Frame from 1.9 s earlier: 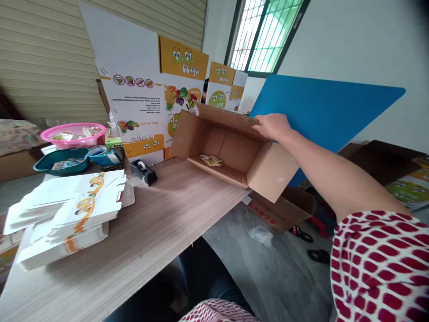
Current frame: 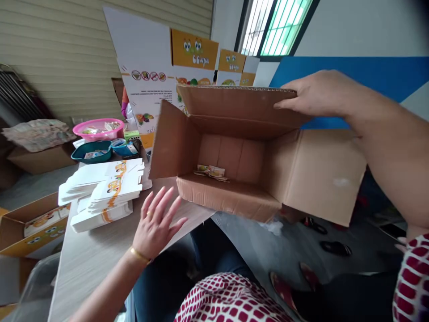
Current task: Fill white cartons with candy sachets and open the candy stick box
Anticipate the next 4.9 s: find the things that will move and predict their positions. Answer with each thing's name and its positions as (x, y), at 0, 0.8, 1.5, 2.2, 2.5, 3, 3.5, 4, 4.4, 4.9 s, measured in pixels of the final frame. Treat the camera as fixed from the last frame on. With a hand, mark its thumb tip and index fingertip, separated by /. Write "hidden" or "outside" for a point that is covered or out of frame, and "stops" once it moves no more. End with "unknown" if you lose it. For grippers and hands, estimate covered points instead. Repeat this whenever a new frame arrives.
large brown cardboard box: hidden (238, 145) (236, 144) (235, 141) (236, 142) (235, 142) (234, 141) (238, 136) (239, 139) (234, 149)
bunch of candy sachets: (211, 173) (209, 173) (204, 166) (209, 163) (211, 162) (204, 160) (197, 164) (220, 144) (242, 119) (169, 184)
left hand: (180, 216)/(181, 199) (203, 186)/(207, 182) (203, 188)/(207, 183) (203, 186)/(207, 182) (202, 186)/(207, 181) (202, 184)/(206, 180) (204, 182)/(208, 178) (203, 170)/(206, 159) (205, 164)/(207, 153) (138, 177)/(168, 174)

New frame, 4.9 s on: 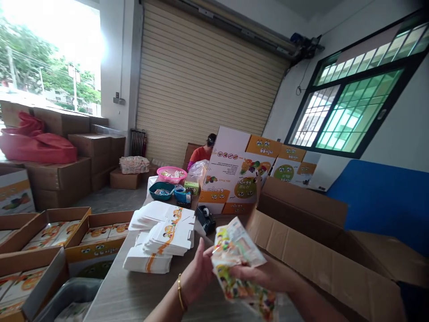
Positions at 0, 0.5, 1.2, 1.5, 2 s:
bunch of candy sachets: (241, 267) (197, 288) (198, 281) (181, 288) outside
left hand: (207, 238)/(230, 248) (185, 251)/(186, 247) (179, 265)/(177, 266) (162, 273)/(183, 271) outside/(128, 309)
right hand: (232, 271)/(217, 254) (191, 304)/(182, 293) (195, 268)/(194, 269) (178, 272)/(180, 271) (128, 306)/(134, 295)

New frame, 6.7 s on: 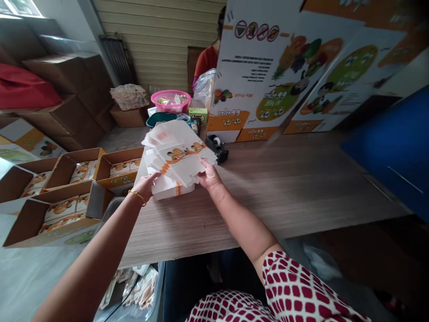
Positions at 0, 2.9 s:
stack of flat white cartons: (180, 159) (172, 186)
left hand: (163, 173)/(163, 174) outside
right hand: (199, 157)/(196, 156) (214, 199)/(213, 204)

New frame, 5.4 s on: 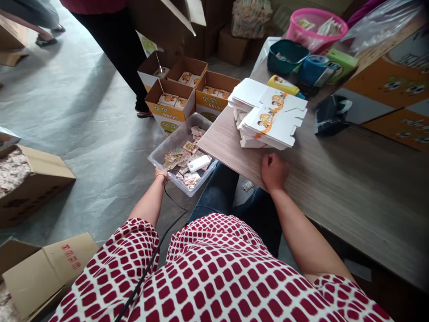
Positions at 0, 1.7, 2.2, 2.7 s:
clear plastic bin of sachets: (188, 155) (191, 141) stops
right hand: (266, 155)/(264, 159) (252, 116)/(251, 112) (261, 158)/(255, 152) (258, 164)/(251, 165)

